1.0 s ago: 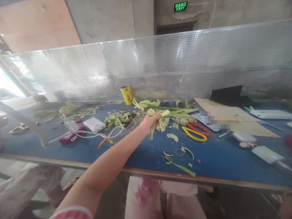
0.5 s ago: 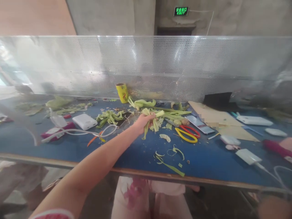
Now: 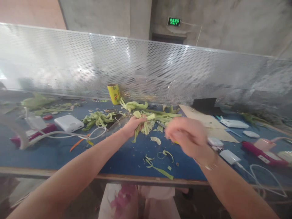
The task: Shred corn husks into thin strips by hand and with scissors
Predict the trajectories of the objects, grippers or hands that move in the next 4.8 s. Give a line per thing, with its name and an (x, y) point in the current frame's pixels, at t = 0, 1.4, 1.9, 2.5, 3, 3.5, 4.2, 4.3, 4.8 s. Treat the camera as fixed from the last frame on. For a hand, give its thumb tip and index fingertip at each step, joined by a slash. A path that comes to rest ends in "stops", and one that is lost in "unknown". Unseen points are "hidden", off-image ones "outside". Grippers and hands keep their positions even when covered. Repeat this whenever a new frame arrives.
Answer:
pale green corn husk bunch: (145, 121) (147, 125) (142, 118) (142, 122) (145, 122) (148, 123) (150, 125) stops
left hand: (148, 118)/(146, 118) (153, 126)/(152, 124) (139, 114)/(137, 112) (146, 120)/(143, 118) (150, 123)/(148, 119) (155, 127)/(153, 124) (157, 131)/(156, 127) (157, 131)/(156, 127) (157, 131)/(155, 122)
right hand: (163, 125)/(156, 123) (152, 125)/(151, 126) (168, 120)/(167, 117) (150, 133)/(149, 135) (152, 128)/(151, 127) (156, 122)/(154, 125) (156, 124)/(153, 126) (156, 125)/(153, 126) (154, 125)/(156, 125)

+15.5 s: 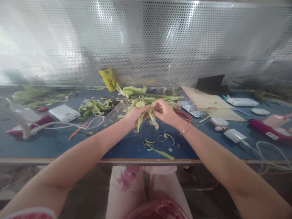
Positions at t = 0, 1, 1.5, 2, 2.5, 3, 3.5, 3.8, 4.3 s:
pale green corn husk bunch: (150, 112) (150, 110) (149, 111) (150, 110) (148, 107) (149, 107) (149, 107) (149, 108) (150, 106)
left hand: (151, 106)/(151, 107) (152, 105)/(150, 106) (153, 106)/(151, 108) (153, 107)/(151, 107) (151, 103)/(148, 105) (152, 106)/(147, 104) (151, 104)/(147, 105) (151, 104)/(148, 105) (150, 105)/(145, 101)
right hand: (154, 113)/(155, 108) (156, 109)/(156, 111) (155, 110)/(154, 113) (155, 110)/(156, 111) (149, 112)/(153, 112) (155, 107)/(155, 110) (152, 109)/(152, 112) (151, 110)/(153, 113) (153, 108)/(154, 110)

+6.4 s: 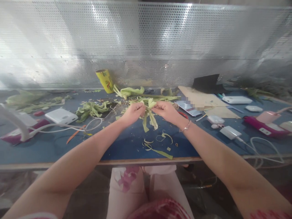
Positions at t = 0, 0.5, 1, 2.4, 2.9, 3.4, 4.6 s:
pale green corn husk bunch: (149, 111) (149, 111) (150, 111) (152, 108) (150, 109) (145, 113) (151, 117)
left hand: (146, 108)/(142, 114) (146, 110)/(142, 116) (148, 107)/(144, 115) (148, 107)/(145, 105) (148, 108)/(150, 109) (146, 107)/(147, 107) (153, 112)/(152, 114)
right hand: (149, 110)/(156, 113) (152, 111)/(157, 114) (152, 111)/(155, 112) (153, 104)/(154, 106) (150, 109)/(151, 109) (148, 111)/(149, 113) (151, 108)/(149, 110)

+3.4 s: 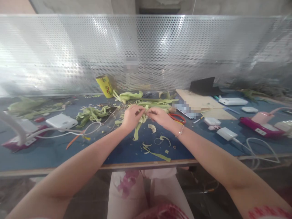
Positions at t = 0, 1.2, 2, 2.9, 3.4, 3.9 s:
pale green corn husk bunch: (143, 117) (149, 120) stops
left hand: (144, 111)/(145, 111) (151, 115)/(150, 117) (149, 112)/(148, 114) stops

